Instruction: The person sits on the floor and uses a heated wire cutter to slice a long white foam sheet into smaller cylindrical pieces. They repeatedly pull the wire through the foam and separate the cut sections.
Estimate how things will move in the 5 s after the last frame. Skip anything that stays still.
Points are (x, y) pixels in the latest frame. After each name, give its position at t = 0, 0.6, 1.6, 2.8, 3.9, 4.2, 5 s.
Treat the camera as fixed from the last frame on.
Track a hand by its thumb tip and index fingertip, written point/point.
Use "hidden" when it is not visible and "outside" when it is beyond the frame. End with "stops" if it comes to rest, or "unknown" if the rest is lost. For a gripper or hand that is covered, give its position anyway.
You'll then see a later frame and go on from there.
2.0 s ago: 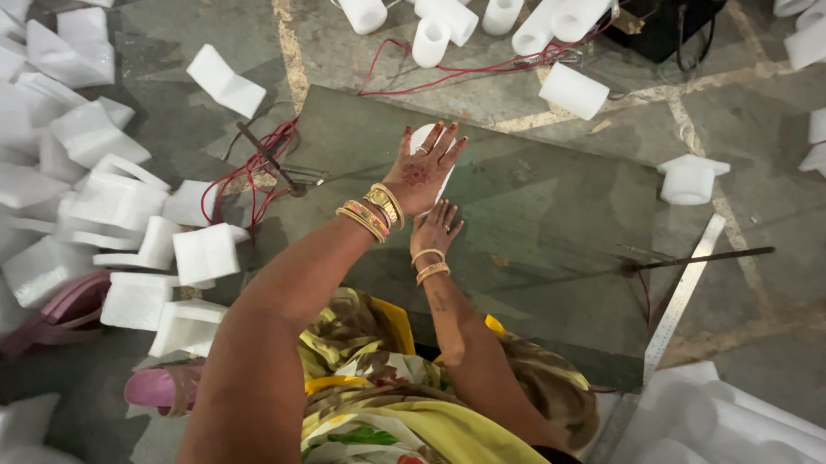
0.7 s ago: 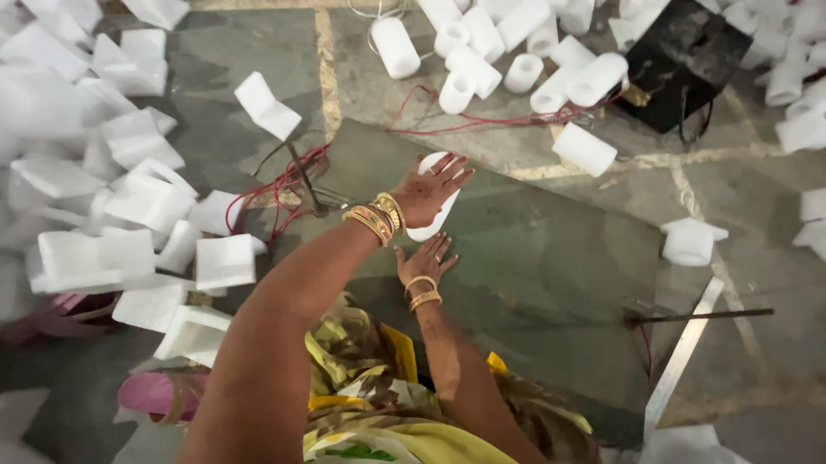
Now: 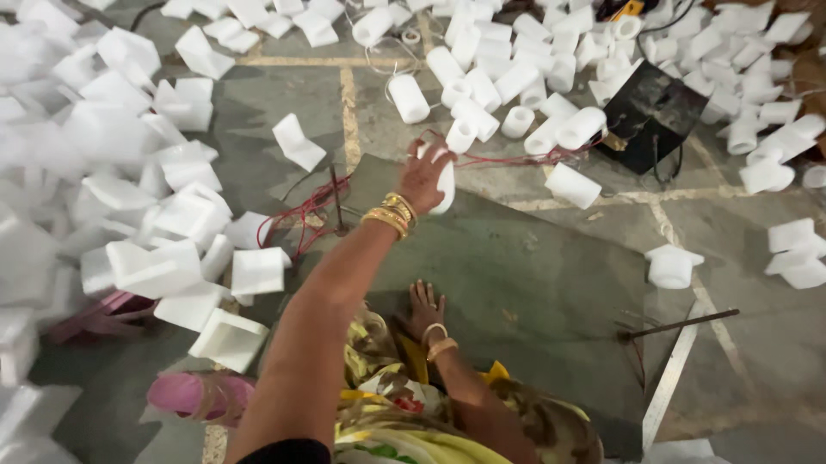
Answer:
white foam tube: (439, 180) (399, 267) (397, 275) (450, 299) (445, 277) (446, 275) (440, 264)
left hand: (438, 193)/(455, 162) (375, 266)/(368, 221) (361, 273)/(353, 235) (449, 323)/(455, 292) (421, 309)/(452, 289) (421, 308)/(452, 287) (418, 298)/(447, 275)
right hand: (395, 308)/(415, 281) (432, 314)/(444, 260) (423, 317)/(427, 257) (448, 300)/(454, 284) (432, 293)/(455, 283) (438, 295)/(445, 289) (425, 295)/(443, 281)

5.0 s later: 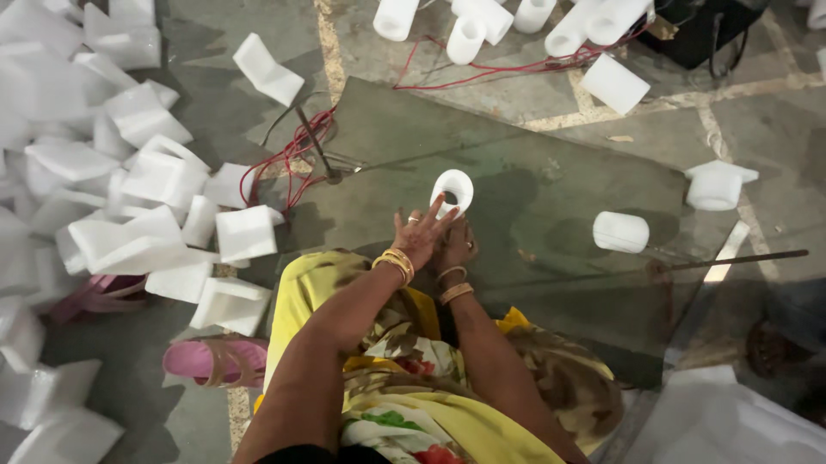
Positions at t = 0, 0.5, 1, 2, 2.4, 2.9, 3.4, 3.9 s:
white foam tube: (450, 195) (447, 188) (436, 182) (423, 177) (420, 173) (419, 171) (418, 167) (416, 160)
left hand: (427, 233)/(457, 207) (431, 227)/(448, 200) (423, 226)/(436, 194) (412, 228)/(425, 188) (408, 228)/(420, 185) (401, 220)/(418, 182) (405, 218)/(418, 178) (412, 211)/(417, 173)
right hand: (436, 229)/(455, 212) (432, 228)/(453, 207) (424, 228)/(445, 205) (414, 227)/(432, 200) (410, 228)/(428, 198) (405, 234)/(425, 196) (409, 224)/(421, 194) (398, 222)/(415, 188)

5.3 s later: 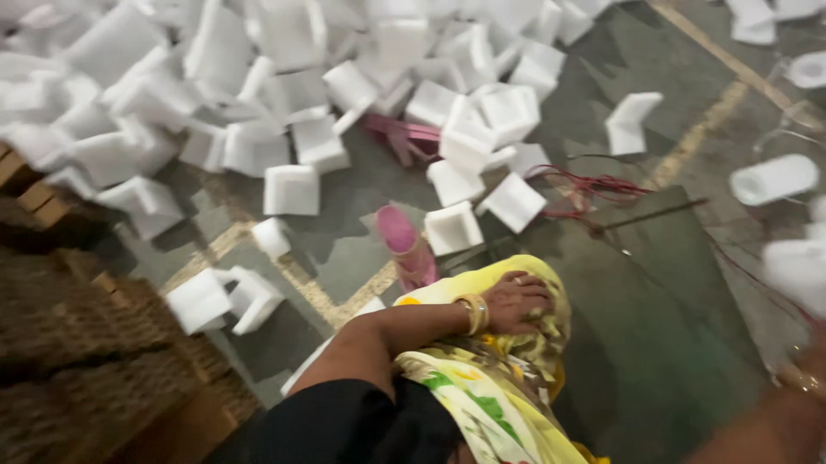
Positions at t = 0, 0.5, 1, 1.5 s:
white foam tube: (798, 268) (560, 315) (558, 321) (583, 336)
left hand: (534, 331)/(547, 309) (539, 323)/(549, 275) (545, 308)/(554, 282) (577, 316)/(595, 308)
right hand: (682, 306)/(696, 309) (587, 332)/(608, 320) (610, 321)/(591, 308) (646, 419)/(638, 394)

